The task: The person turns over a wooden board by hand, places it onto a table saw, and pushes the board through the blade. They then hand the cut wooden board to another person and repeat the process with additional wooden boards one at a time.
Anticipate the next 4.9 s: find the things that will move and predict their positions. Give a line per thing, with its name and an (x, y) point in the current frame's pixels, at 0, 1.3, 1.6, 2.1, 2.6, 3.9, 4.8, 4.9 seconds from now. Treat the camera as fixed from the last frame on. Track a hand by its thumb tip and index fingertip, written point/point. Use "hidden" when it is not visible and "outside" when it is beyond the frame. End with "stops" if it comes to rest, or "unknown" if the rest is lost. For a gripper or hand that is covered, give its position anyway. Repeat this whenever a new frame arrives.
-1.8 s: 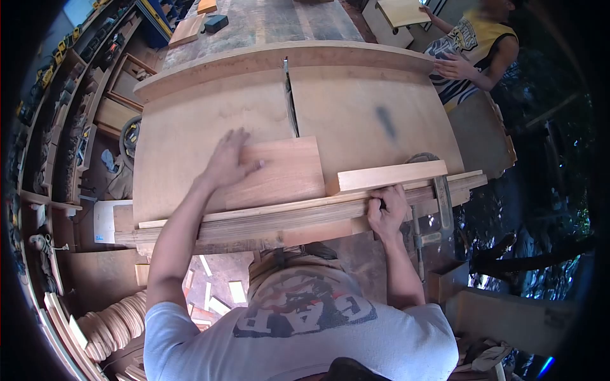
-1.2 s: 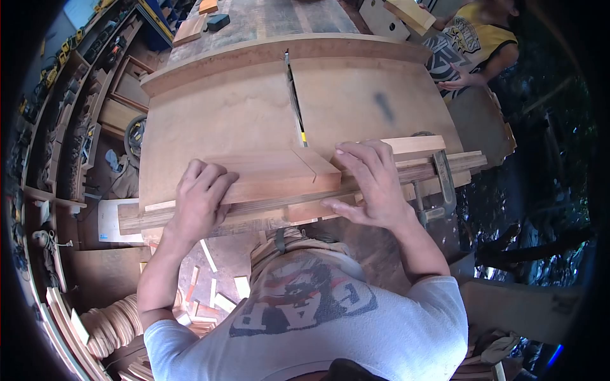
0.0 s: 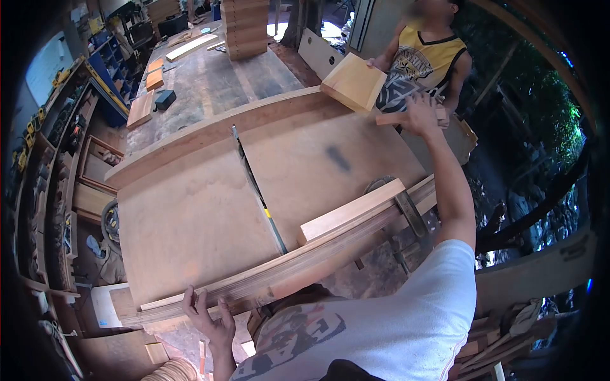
reddish wooden board: (410, 117) (321, 23) hidden hidden hidden hidden hidden hidden
yellowish wooden board with grey edge: (354, 82) (284, 218) (223, 284) (214, 296) (217, 253) (138, 302) (145, 292) (142, 287)
left hand: (218, 300)/(204, 290) (212, 330)/(177, 300) (193, 309)/(167, 283) (173, 321)/(145, 297) (165, 272)/(174, 270) (167, 297)/(182, 292) (168, 298)/(197, 290) (164, 300)/(192, 290)
right hand: (407, 122)/(409, 99) (385, 277)/(377, 215) (283, 347)/(275, 350) (268, 324)/(261, 313) (309, 290)/(311, 261) (291, 301)/(287, 280) (252, 349)/(241, 337) (254, 347)/(244, 334)

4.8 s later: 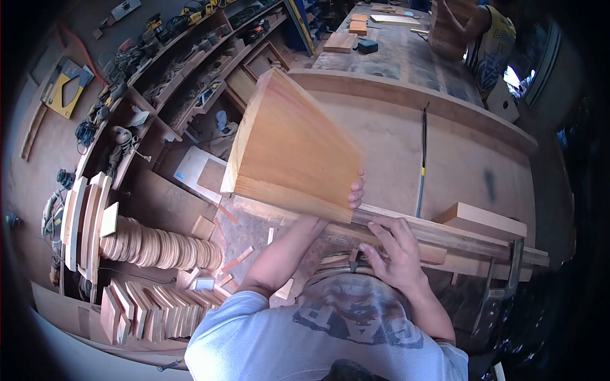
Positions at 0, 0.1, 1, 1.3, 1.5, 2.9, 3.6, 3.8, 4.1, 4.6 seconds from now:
yellowish wooden board with grey edge: (294, 150) (297, 145) (388, 173) (392, 193) (395, 196) (401, 192) (401, 189) stops
wooden crosscut sled with clamped stop block: (400, 164) (400, 164) (400, 164) (400, 164) (400, 164) (400, 164) (400, 164) (400, 164) (400, 164) (415, 175)
left hand: (327, 161)/(361, 171) (323, 159)/(356, 169) (358, 136)/(351, 156) (369, 161)/(351, 175) (376, 173)/(349, 180) (364, 233)/(384, 208) (362, 235)/(380, 199) (361, 232)/(386, 197) (365, 235)/(387, 201) (368, 232)/(388, 200)
right hand: (365, 248)/(373, 227) (369, 247)/(378, 226) (497, 227)/(505, 216) (504, 234)/(508, 227) (506, 236)/(508, 229) (469, 232)/(471, 226) (408, 242)/(419, 214) (411, 244)/(419, 226) (410, 232)/(419, 222) (473, 231)/(473, 236)

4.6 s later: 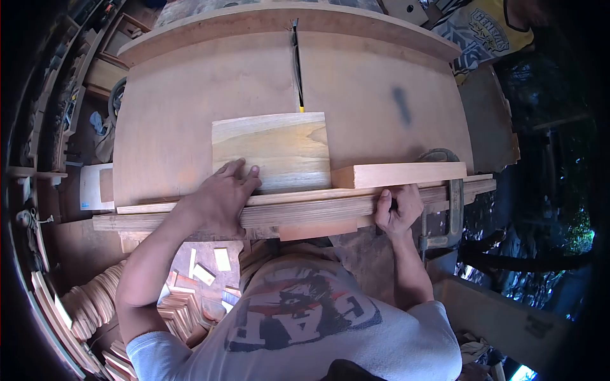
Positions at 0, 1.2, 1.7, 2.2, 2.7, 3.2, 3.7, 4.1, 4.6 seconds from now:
yellowish wooden board with grey edge: (272, 153) (275, 43) (275, 21) (274, 86) (271, 142) (221, 195) (273, 277) (462, 65) (439, 85)
wooden crosscut sled with clamped stop block: (297, 110) (298, 38) (297, 20) (303, 68) (309, 105) (313, 130) stops
left hand: (240, 232)/(253, 176) (230, 93)/(255, 66) (234, 62)/(256, 41) (233, 153)/(253, 109) (238, 140)/(225, 111) (159, 232)/(151, 222) (177, 276)/(156, 300) (194, 240)/(163, 226) (186, 222)/(173, 212)
right hand: (387, 188)/(389, 193) (367, 60)/(371, 65) (356, 33)/(360, 38) (378, 119)/(383, 125) (390, 185)/(394, 194) (350, 254)/(378, 238) (362, 298)/(377, 295) (476, 103)/(491, 95) (456, 111)/(479, 108)

